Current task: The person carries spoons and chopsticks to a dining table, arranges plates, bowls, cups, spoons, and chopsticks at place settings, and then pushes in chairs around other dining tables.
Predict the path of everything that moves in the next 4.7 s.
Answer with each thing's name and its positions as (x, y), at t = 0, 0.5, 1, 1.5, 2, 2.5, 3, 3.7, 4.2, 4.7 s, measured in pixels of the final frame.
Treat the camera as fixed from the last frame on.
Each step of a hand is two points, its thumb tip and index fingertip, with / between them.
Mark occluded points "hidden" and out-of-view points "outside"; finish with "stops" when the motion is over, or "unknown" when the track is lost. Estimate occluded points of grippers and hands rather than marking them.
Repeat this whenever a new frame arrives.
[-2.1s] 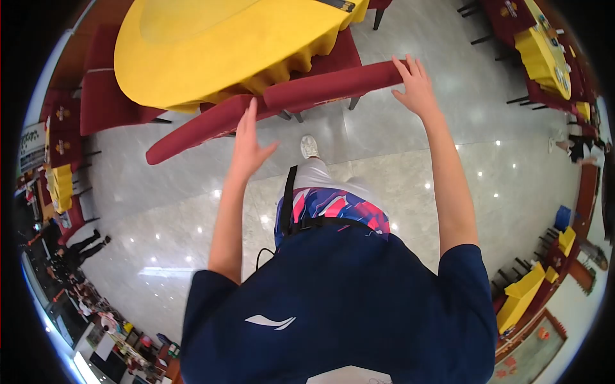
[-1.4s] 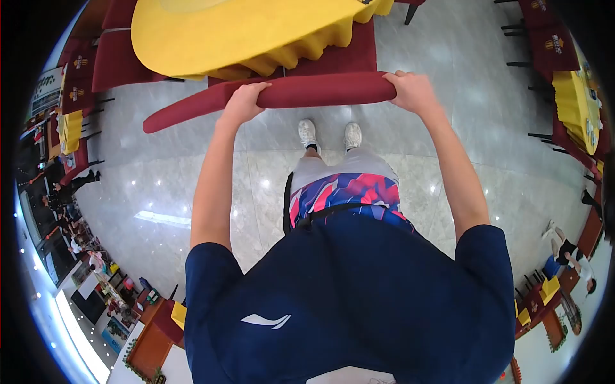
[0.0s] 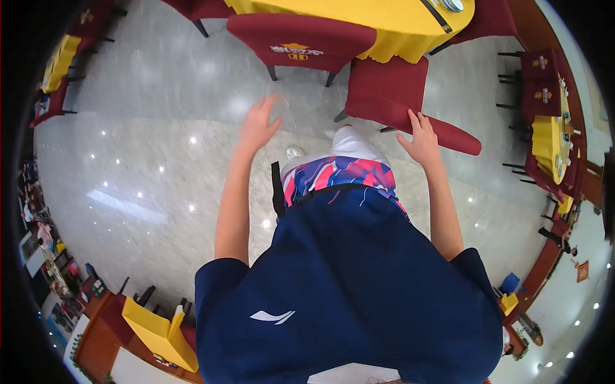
maroon covered dining chair: (300, 40) (300, 40) (296, 34) (322, 52) (334, 92) (291, 66) stops
maroon covered dining chair: (199, 10) (199, 10) (199, 10) (199, 10) (199, 10) (199, 10) (199, 10) (199, 10) outside outside
left hand: (281, 119)/(280, 95) (230, 70)/(218, 41) (240, 31)/(243, 14) (258, 43)/(260, 36) (279, 86)/(279, 69) (192, 60)/(192, 51) (119, 119)/(123, 123) (93, 78)/(96, 77) outside outside
right hand: (400, 135)/(413, 110) (363, 54)/(371, 25) (358, 42)/(350, 17) (380, 67)/(372, 47) (393, 129)/(396, 100) (282, 47)/(289, 38) (199, 14)/(208, 15) outside outside outside

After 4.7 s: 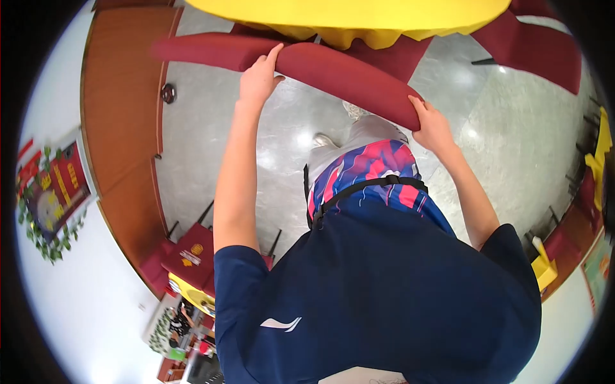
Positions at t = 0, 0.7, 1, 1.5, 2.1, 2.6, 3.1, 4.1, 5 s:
maroon covered dining chair: (351, 82) (418, 115) (429, 125) (451, 181) stops
maroon covered dining chair: (213, 50) (213, 50) (213, 50) (213, 50) (392, 85) (393, 118) (390, 139) (387, 121) (387, 121)
left hand: (281, 76)/(280, 45) (366, 114)/(371, 103) (387, 133)/(396, 122) (298, 72)/(304, 35) (341, 49)/(355, 38) (349, 94)/(356, 86) (362, 139)/(377, 125) outside/(204, 1) unknown
right hand: (420, 127)/(413, 97) (468, 176)/(463, 149) (474, 190)/(473, 162) (425, 116)/(435, 84) (444, 136)/(450, 114) (432, 166)/(435, 149) (423, 200)/(436, 181) outside outside

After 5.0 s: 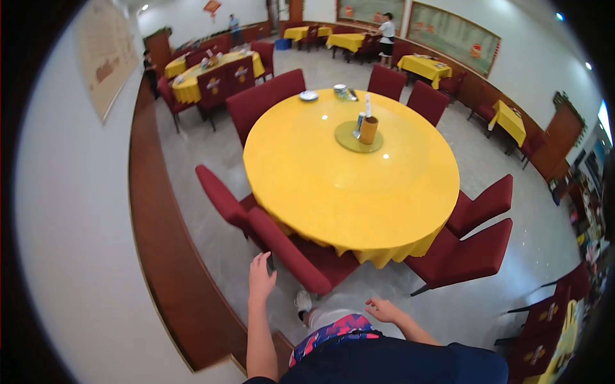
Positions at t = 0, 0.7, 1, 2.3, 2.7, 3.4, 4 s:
maroon covered dining chair: (291, 252) (292, 271) (297, 273) (278, 301) (277, 310) (295, 321) (295, 321)
maroon covered dining chair: (222, 197) (222, 197) (222, 197) (222, 197) (223, 206) (229, 213) (230, 216)
left hand: (274, 274)/(269, 255) (255, 240)/(269, 229) (251, 241)/(267, 230) (213, 268)/(226, 261) (210, 234)/(222, 227) (194, 186)/(205, 176) (194, 186)/(202, 179)
right hand: (366, 309)/(368, 302) (317, 309)/(325, 287) (305, 302)/(319, 285) (269, 333)/(278, 323) (252, 322)/(269, 317) (223, 233)/(236, 218) (226, 232)/(234, 225)

